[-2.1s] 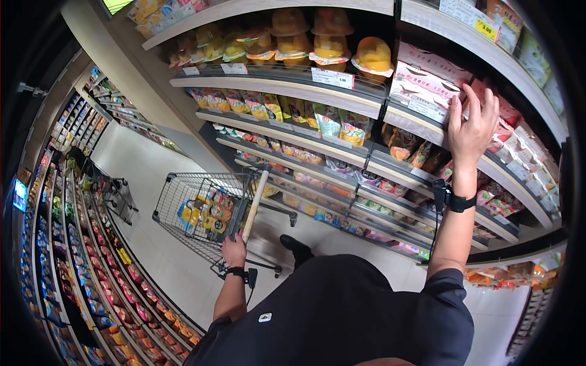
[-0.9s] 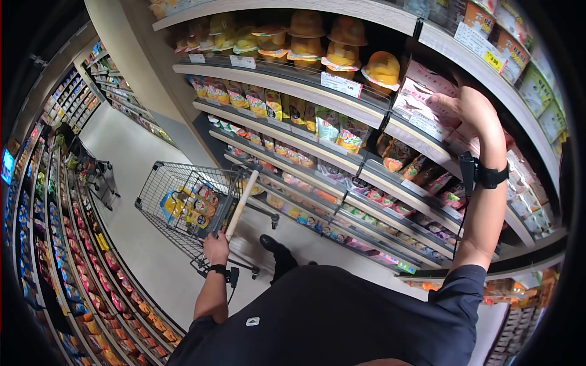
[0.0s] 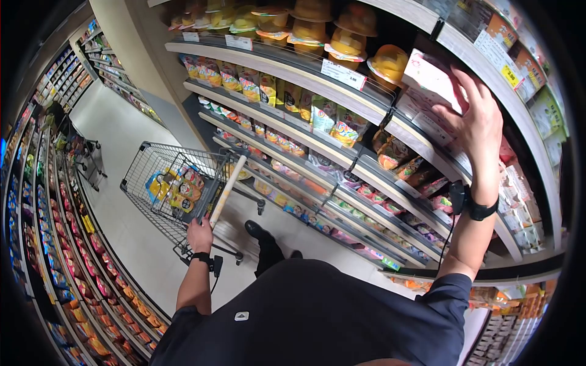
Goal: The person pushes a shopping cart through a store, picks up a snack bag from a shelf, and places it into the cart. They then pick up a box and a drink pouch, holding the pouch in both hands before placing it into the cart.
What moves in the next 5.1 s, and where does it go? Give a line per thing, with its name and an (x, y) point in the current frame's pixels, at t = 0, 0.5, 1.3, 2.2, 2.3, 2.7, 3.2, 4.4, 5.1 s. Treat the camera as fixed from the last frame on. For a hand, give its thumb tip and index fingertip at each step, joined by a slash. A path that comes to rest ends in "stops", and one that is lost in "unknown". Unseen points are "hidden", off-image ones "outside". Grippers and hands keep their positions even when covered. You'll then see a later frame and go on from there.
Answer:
wire shopping cart: (181, 188) (171, 192) (165, 188) (150, 196) (149, 197) (156, 191) (159, 188) (153, 179) (135, 169)
pink and white box: (434, 81) (316, 219) (248, 198) (163, 205) (164, 208) (162, 206) (152, 202) stops
left hand: (203, 218)/(196, 220) (203, 218)/(199, 224) (204, 218)/(197, 219) (177, 238)/(164, 241) (177, 237)/(163, 241) (174, 239)/(161, 248) (171, 236)/(159, 244) (161, 225)/(153, 230) (141, 215)/(135, 220)
right hand: (442, 108)/(455, 70) (342, 227)/(337, 202) (277, 211)/(273, 190) (187, 199)/(180, 193) (186, 202)/(179, 196) (191, 194)/(183, 193) (219, 166)/(212, 159) (218, 159)/(220, 151) (191, 153)/(193, 148)

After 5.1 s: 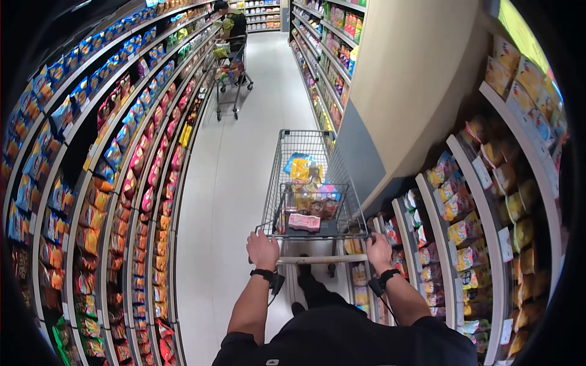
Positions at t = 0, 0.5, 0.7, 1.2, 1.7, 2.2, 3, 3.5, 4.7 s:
wire shopping cart: (308, 192) (295, 153) (290, 139) (281, 113) (275, 92) (277, 81) (281, 67) (281, 63) (279, 50)
left hand: (273, 239)/(262, 234) (263, 198)/(254, 196) (257, 181)/(248, 179) (248, 142)/(240, 141) (247, 114)/(241, 112) (249, 100)/(244, 100) (256, 84)/(250, 85) (259, 75)/(254, 76) (264, 58)/(260, 60)
right hand: (370, 239)/(374, 235) (351, 193)/(358, 186) (343, 176)/(351, 169) (328, 146)/(330, 148) (318, 120)/(323, 124) (313, 105)/(317, 111) (311, 85)/(315, 89) (310, 80)/(313, 84) (308, 63)/(310, 66)

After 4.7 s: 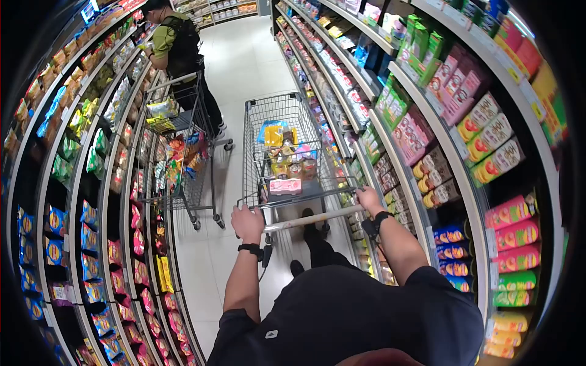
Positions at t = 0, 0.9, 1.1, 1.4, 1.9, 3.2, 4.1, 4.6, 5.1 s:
wire shopping cart: (287, 157) (286, 114) (286, 109) (284, 108) (274, 130) (266, 272) (265, 337) outside outside
left hand: (256, 210)/(246, 211) (258, 160)/(249, 159) (258, 154)/(248, 153) (259, 154)/(248, 153) (248, 180)/(238, 176) (197, 272)/(195, 258) (209, 290)/(215, 281) (235, 324)/(242, 319) (266, 361)/(273, 357)
right hand: (356, 190)/(358, 192) (344, 145)/(346, 145) (343, 134)/(347, 133) (345, 132)/(350, 132) (346, 166)/(349, 167) (290, 329)/(292, 328) outside outside outside

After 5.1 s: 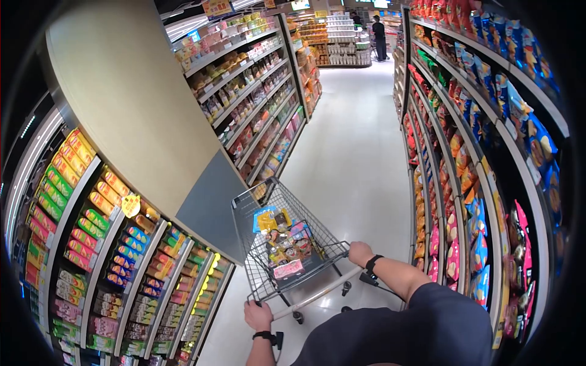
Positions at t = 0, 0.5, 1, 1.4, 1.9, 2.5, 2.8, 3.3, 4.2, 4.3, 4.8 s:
wire shopping cart: (282, 242) (292, 208) (287, 180) (282, 168) (281, 150) (285, 134) (287, 127) (288, 116) (290, 109) (289, 110) (294, 119)
left hand: (263, 304)/(256, 304) (248, 251)/(236, 256) (246, 210)/(238, 218) (245, 194)/(238, 200) (249, 178)/(242, 183) (254, 154)/(248, 159) (256, 144)/(250, 149) (258, 129)/(254, 132) (260, 120)/(256, 120) (260, 120)/(256, 119) (237, 94)/(229, 91)
right hand: (351, 254)/(353, 253) (343, 236)/(346, 234) (336, 212)/(340, 212) (329, 198)/(333, 198) (327, 175)/(330, 176) (325, 155)/(327, 156) (324, 150)/(326, 151) (324, 141)/(326, 141) (325, 132)/(326, 133) stops

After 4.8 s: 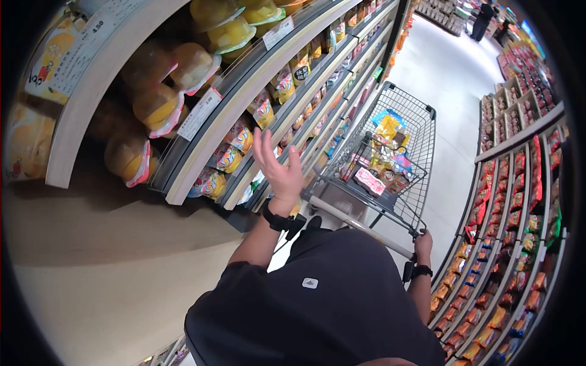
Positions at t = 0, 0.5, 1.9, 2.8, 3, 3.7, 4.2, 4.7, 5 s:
wire shopping cart: (386, 157) (386, 158) (391, 155) (398, 155) stops
yellow drink pouch: (262, 110) (262, 110) (356, 137) (389, 191) (391, 191) (393, 195) (390, 197) (395, 194) (403, 199)
left hand: (294, 147)/(270, 130) (282, 116)/(266, 103) (352, 136)/(351, 120) (381, 187)/(388, 161) (381, 193)/(389, 180) (383, 202)/(385, 197) (383, 206)/(385, 201) (387, 204)/(388, 197) (395, 211)/(399, 200)
right hand: (420, 236)/(420, 230) (415, 238)/(417, 232) (416, 227)/(426, 217) (382, 198)/(384, 189) (388, 197)/(389, 189) (398, 200)/(401, 192) (405, 203)/(401, 194) (394, 207)/(396, 200) (403, 211)/(404, 205)

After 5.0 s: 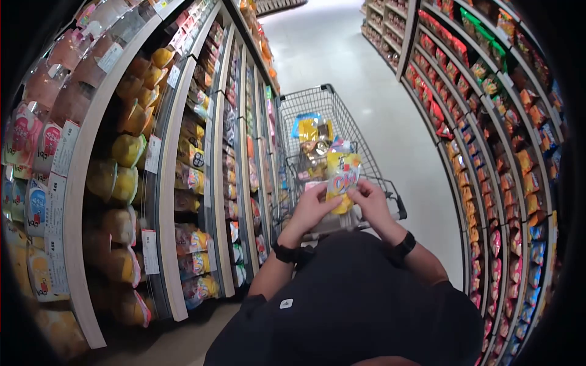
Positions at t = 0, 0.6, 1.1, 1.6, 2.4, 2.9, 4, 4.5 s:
yellow drink pouch: (342, 181) (345, 186) (344, 187) (340, 187) (331, 189) (329, 190) (335, 194) (336, 194)
left hand: (340, 199)/(339, 186) (345, 202)/(344, 192) (346, 198)/(346, 191) (341, 197)/(341, 190) (332, 200)/(334, 195) (328, 199)/(330, 195) (336, 203)/(338, 199) (336, 204)/(339, 199)

